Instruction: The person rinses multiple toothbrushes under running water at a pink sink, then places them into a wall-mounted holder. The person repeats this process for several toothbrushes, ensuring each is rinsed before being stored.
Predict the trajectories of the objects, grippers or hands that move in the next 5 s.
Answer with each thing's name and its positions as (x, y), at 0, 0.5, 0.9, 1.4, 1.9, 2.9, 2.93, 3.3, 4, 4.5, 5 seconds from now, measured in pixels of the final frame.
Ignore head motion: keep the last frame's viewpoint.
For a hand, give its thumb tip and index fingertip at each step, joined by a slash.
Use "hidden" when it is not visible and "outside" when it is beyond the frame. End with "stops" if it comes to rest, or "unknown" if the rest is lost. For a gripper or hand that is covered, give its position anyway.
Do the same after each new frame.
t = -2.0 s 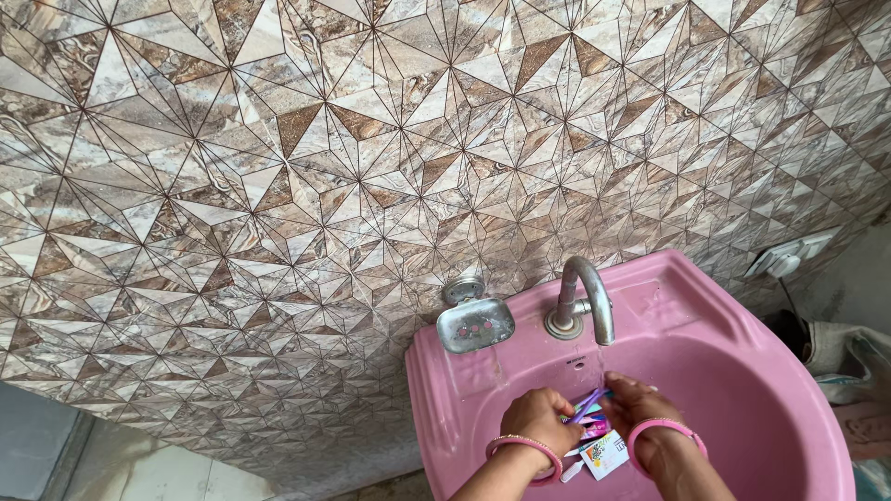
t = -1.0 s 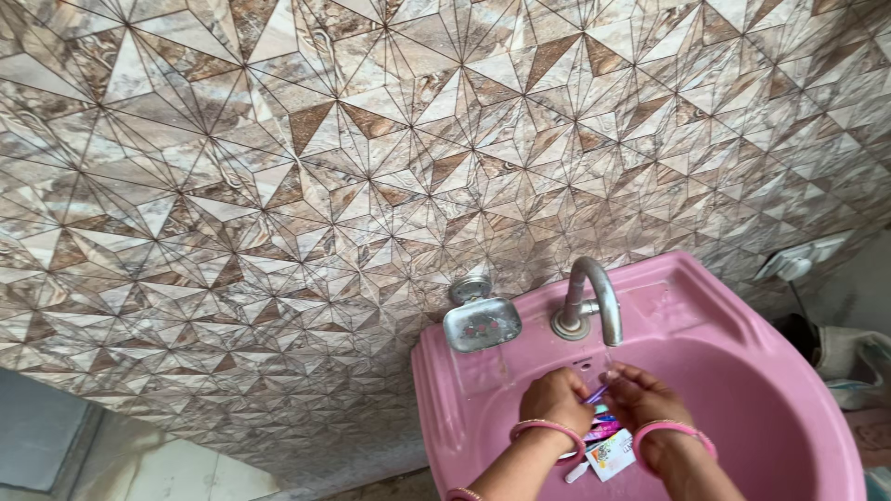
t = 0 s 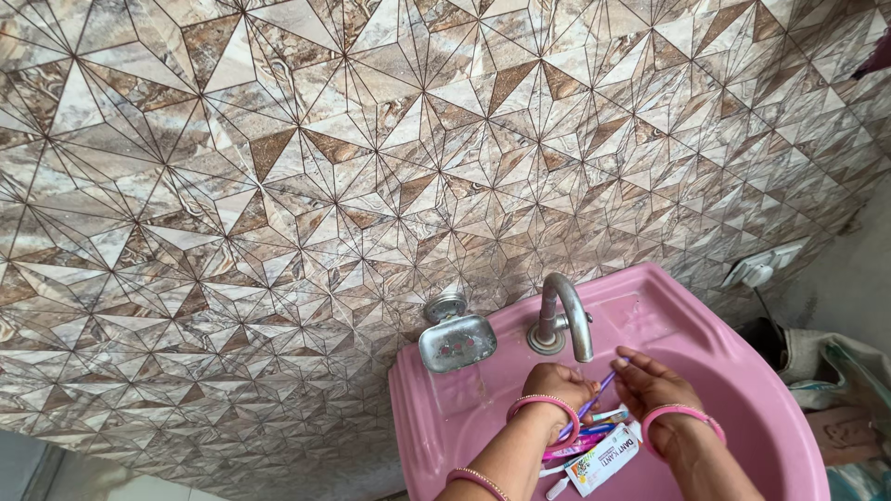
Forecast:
purple toothbrush: (590, 401) (605, 382) (596, 386) (585, 383) (612, 377) (568, 396) (566, 396) (571, 398) (568, 409) (565, 408) (590, 389)
left hand: (598, 386)/(592, 389) (582, 392)/(580, 390) (579, 391)/(576, 391) (586, 386)/(586, 382) (591, 384)/(589, 386) (559, 419)/(551, 403) (554, 419)/(550, 404) (568, 419)/(557, 400) (551, 435)/(549, 423) (547, 439)/(545, 426) (594, 394)/(586, 394)
right hand: (624, 366)/(620, 352) (643, 353)/(641, 344) (630, 356)/(628, 350) (604, 355)/(603, 347) (650, 352)/(649, 353) (585, 390)/(583, 373) (584, 391)/(582, 375) (587, 393)/(587, 375) (603, 382)/(588, 382) (593, 377)/(583, 375) (601, 376)/(604, 341)

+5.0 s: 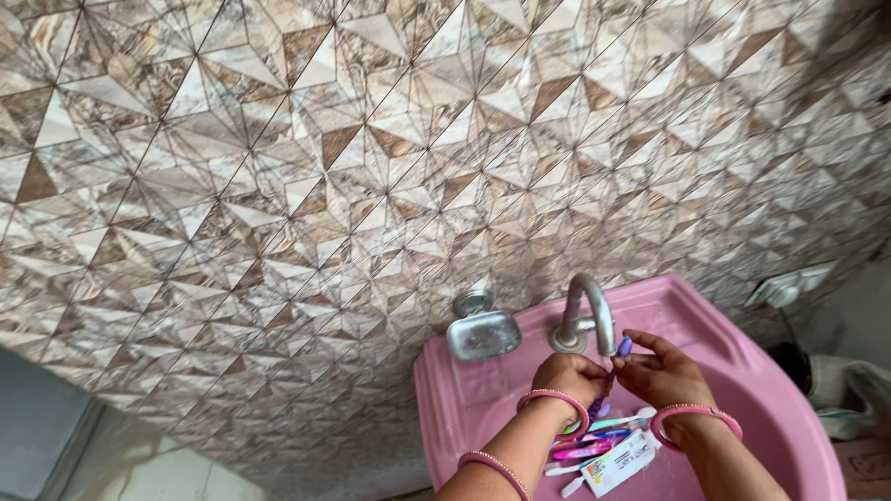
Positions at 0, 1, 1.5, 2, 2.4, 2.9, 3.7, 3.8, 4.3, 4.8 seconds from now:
purple toothbrush: (610, 379) (625, 357) (621, 323) (560, 245) (407, 95) outside hidden hidden hidden hidden
left hand: (613, 382)/(606, 383) (616, 392)/(610, 382) (615, 371)/(606, 361) (559, 306)/(552, 294) (441, 196)/(438, 181) outside/(3, 2) unknown
right hand: (621, 366)/(625, 336) (639, 328)/(644, 306) (634, 282)/(637, 257) (577, 185)/(583, 145) (433, 16)/outside outside unknown

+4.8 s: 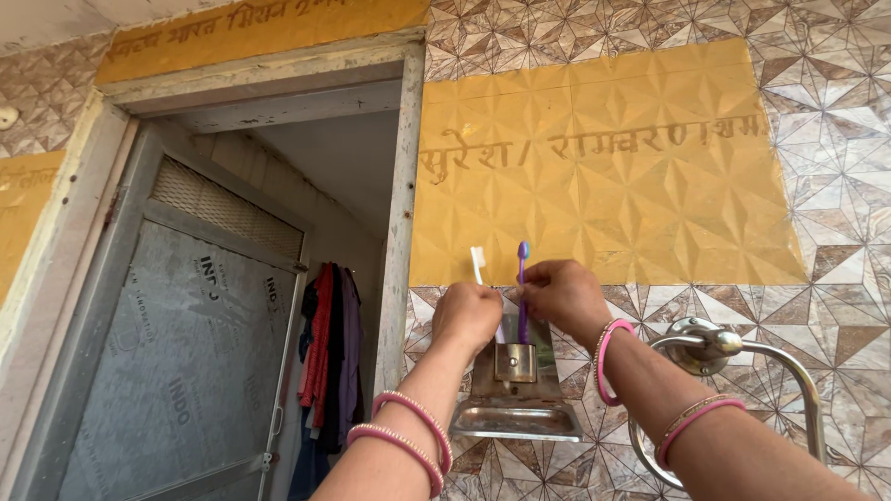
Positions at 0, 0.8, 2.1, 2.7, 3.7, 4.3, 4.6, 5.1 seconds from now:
purple toothbrush: (522, 303) (514, 330) (511, 330) (524, 338) (534, 333) hidden hidden hidden
white and pale pink toothbrush: (491, 309) (497, 317) (498, 315) (503, 325) (526, 318) hidden hidden hidden
left hand: (492, 300)/(499, 308) (500, 298)/(501, 294) (496, 285)/(503, 322) (513, 290)/(518, 316) outside outside outside outside
right hand: (518, 289)/(522, 282) (512, 312)/(519, 311) (515, 315)/(522, 312) (535, 323)/(536, 312) outside outside outside outside

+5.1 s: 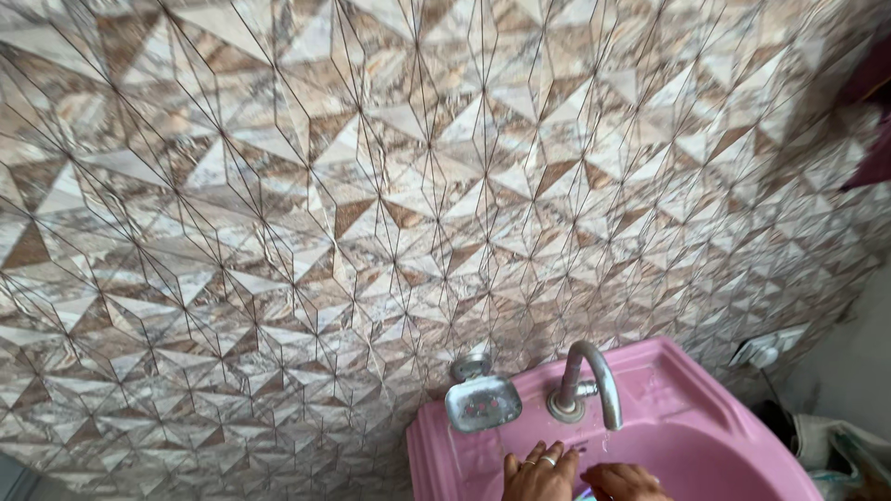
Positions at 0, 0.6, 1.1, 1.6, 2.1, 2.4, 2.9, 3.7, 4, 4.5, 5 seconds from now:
blue and pink toothbrush: hidden hidden (580, 493) (614, 478) (628, 462) (621, 446) (617, 460) (590, 498) (578, 500) stops
left hand: (572, 472)/(571, 449) outside/(559, 495) (558, 484)/(559, 470) (589, 493)/(580, 475) outside/(611, 480) (605, 489)/(604, 468) outside/(596, 485) outside/(582, 496) outside/(573, 499) stops
right hand: (593, 481)/(583, 467) outside/(570, 496) (585, 491)/(578, 487) (614, 466)/(614, 466) (631, 468)/(631, 457) (610, 485)/(618, 460) (616, 466)/(616, 469) (608, 469)/(604, 473) (595, 480)/(599, 474) (600, 473)/(600, 466) (606, 463)/(604, 459)

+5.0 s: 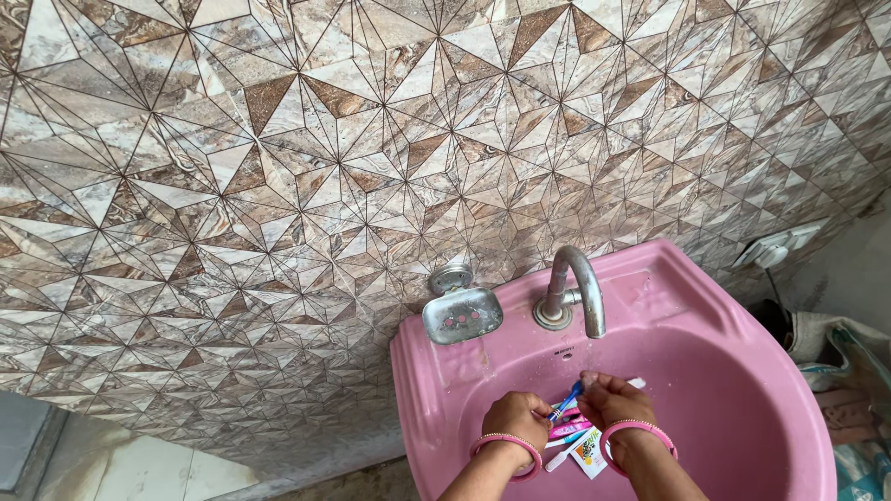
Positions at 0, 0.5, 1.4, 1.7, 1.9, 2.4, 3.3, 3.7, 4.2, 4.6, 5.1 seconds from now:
blue and pink toothbrush: (555, 415) (572, 413) (590, 377) (593, 376) (593, 364) (589, 364) (609, 373) (592, 384) (569, 400) (562, 407) (551, 414)
left hand: (545, 421)/(549, 414) (580, 392)/(571, 395) (579, 391)/(576, 394) (582, 392)/(578, 395) (579, 387)/(576, 387) (576, 390)/(573, 387) (568, 403)/(575, 395) (567, 413)/(567, 409) (556, 416)/(554, 415) (550, 425)/(548, 417) (540, 423)/(547, 414)
right hand: (584, 381)/(583, 376) (588, 378)/(588, 375) (616, 345)/(612, 346) (611, 357)/(609, 359) (592, 374)/(593, 373) (591, 373)/(588, 373) (577, 406)/(592, 380) (580, 390)/(583, 385) (585, 383)/(582, 384) (585, 385)/(584, 392) (573, 393)/(581, 382)

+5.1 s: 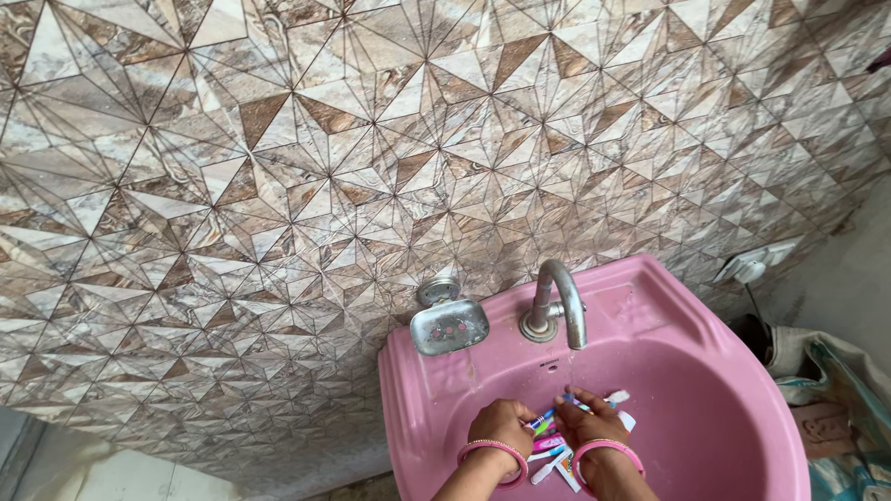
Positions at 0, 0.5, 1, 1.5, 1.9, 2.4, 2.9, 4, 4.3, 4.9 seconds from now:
blue and pink toothbrush: (540, 422) (539, 423) (549, 415) (577, 377) (584, 382) (583, 379) (583, 378) (563, 405) (563, 407) (557, 415)
left hand: (529, 430)/(536, 421) (531, 435)/(533, 426) (548, 429)/(546, 418) (583, 391)/(576, 382) (583, 397)/(584, 389) (586, 393)/(578, 390) (589, 388)/(582, 385) (546, 439)/(540, 426) (545, 440)/(540, 424) (537, 439)/(536, 428)
right hand: (562, 401)/(570, 390) (567, 398)/(570, 392) (567, 390)/(566, 381) (586, 364)/(585, 357) (600, 344)/(600, 335) (601, 342)/(601, 332) (604, 339)/(607, 331) (588, 381)/(588, 374) (569, 400)/(568, 391) (566, 414)/(562, 401)

